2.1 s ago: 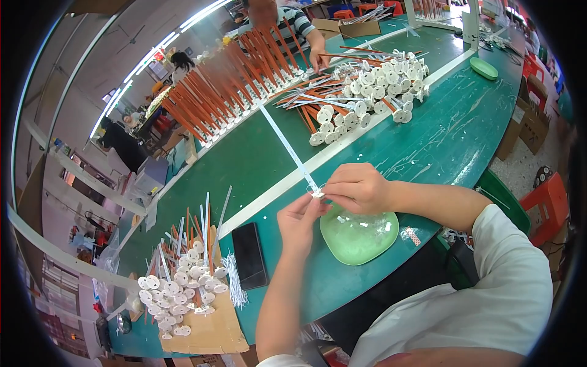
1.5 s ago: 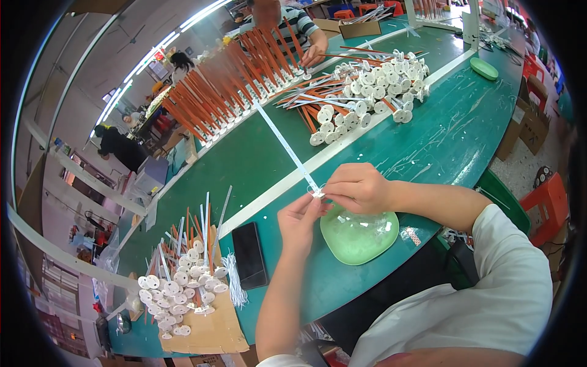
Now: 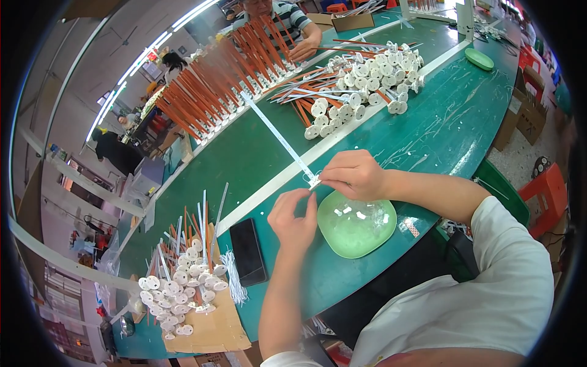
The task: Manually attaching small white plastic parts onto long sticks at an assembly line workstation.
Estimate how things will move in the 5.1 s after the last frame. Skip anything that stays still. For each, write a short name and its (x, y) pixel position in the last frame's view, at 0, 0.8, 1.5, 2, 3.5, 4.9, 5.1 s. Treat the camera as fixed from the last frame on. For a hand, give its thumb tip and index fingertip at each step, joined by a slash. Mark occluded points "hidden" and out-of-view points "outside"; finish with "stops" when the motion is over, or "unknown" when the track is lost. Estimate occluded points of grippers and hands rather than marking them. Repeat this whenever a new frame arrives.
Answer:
LED strip stick with round white base: (277, 135) (297, 124) (322, 96) stops
left hand: (312, 194)/(306, 191) (325, 203)/(324, 198) (310, 202)/(307, 203) (313, 203)/(309, 203) unknown
right hand: (327, 181)/(324, 177) (323, 172)/(322, 167) (336, 141)/(339, 134) (334, 157)/(353, 159) (329, 208)/(348, 202) (328, 205)/(349, 198) (340, 119)/(349, 123)

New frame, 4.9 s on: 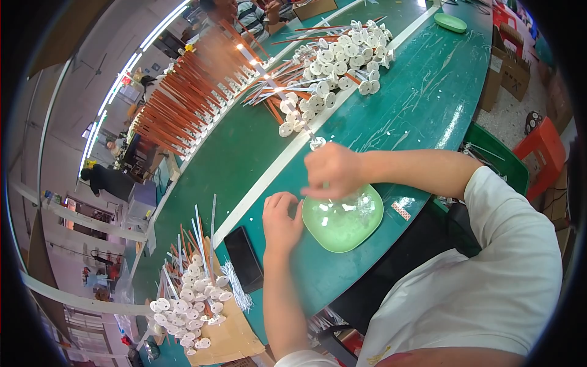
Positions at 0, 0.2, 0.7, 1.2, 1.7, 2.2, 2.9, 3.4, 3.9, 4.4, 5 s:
LED strip stick with round white base: (283, 93) (283, 93) (283, 91) (298, 82) (287, 112) (281, 137) (256, 160) (263, 163) (264, 167) (265, 162) (238, 155)
left hand: (301, 203)/(293, 201) (302, 202)/(294, 202) (302, 203)/(294, 201) (302, 203)/(295, 201) (303, 203)/(295, 201) (302, 203)/(294, 200) (297, 196)/(288, 181) (299, 196)/(290, 179) (299, 196)/(290, 180) (298, 196)/(289, 180) (274, 206)/(262, 181)
right hand: (312, 202)/(331, 192) (307, 113)/(318, 115) (312, 141)/(316, 133) (310, 137)/(318, 134) (305, 149)/(312, 152) (309, 161)/(312, 162) (308, 184)/(306, 179) (305, 187)/(304, 181) (305, 187)/(304, 182) (307, 188)/(301, 182) (308, 193)/(299, 193)

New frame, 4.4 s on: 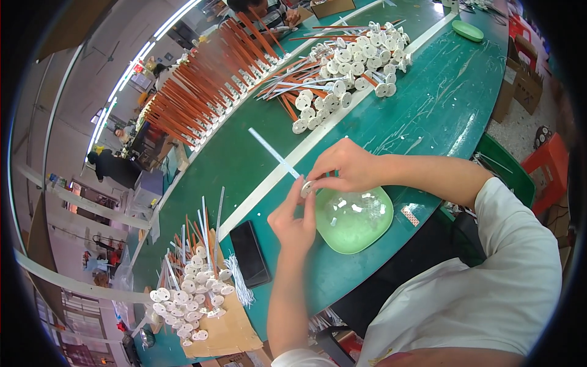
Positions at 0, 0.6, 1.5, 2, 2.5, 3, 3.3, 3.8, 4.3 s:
LED strip stick with round white base: (278, 158) (251, 149) (246, 145) (246, 140) (240, 142) (263, 146) (269, 155) (275, 156) (275, 158)
left hand: (308, 194)/(300, 177) (284, 203)/(273, 177) (287, 191)/(296, 182) (300, 198)/(302, 181) (297, 196)/(303, 183) (303, 194)/(309, 179) (306, 194)/(310, 180) stops

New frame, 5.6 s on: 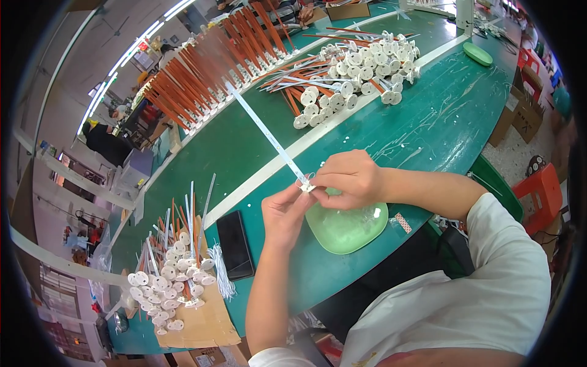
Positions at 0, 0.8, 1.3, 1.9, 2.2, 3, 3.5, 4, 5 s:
LED strip stick with round white base: (266, 132) (255, 124) (240, 118) (231, 123) (225, 117) (278, 143) (276, 140) (268, 135) (252, 126)

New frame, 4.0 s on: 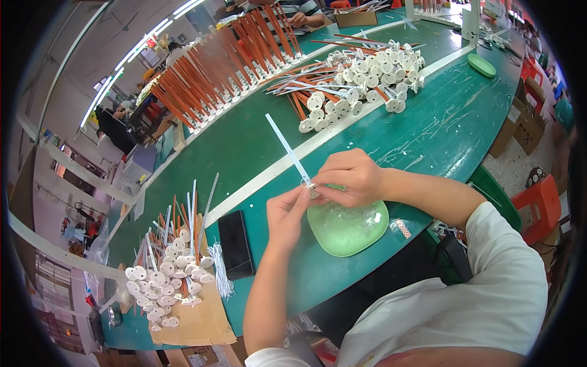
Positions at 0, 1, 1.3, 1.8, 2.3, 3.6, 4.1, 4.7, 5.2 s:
LED strip stick with round white base: (273, 137) (258, 128) (255, 114) (247, 113) (290, 148) (235, 124) (239, 119) (288, 142) (285, 139)

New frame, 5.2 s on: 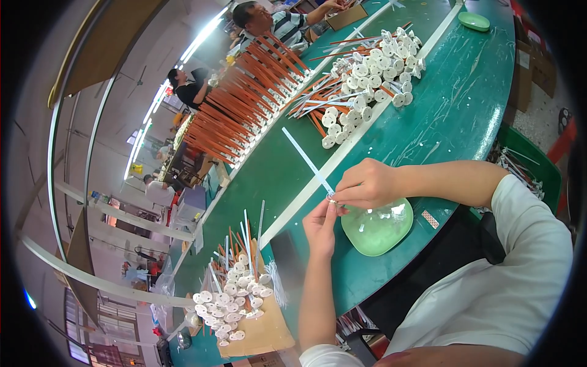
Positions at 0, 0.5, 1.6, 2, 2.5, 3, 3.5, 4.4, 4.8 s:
LED strip stick with round white base: (308, 162) (307, 161) (290, 163) (297, 174) (267, 178) (277, 172) (280, 166) (268, 165) (295, 171)
left hand: (332, 204)/(336, 193) (332, 203)/(335, 192) (328, 200)/(324, 191) (328, 199)/(327, 191) (320, 198)/(314, 190) (331, 201)/(324, 190) (337, 205)/(330, 191) (330, 206)/(321, 194) (328, 203)/(327, 195)
right hand: (343, 201)/(337, 199) (344, 201)/(338, 200) (346, 190)/(345, 183) (350, 189)/(346, 183) unknown

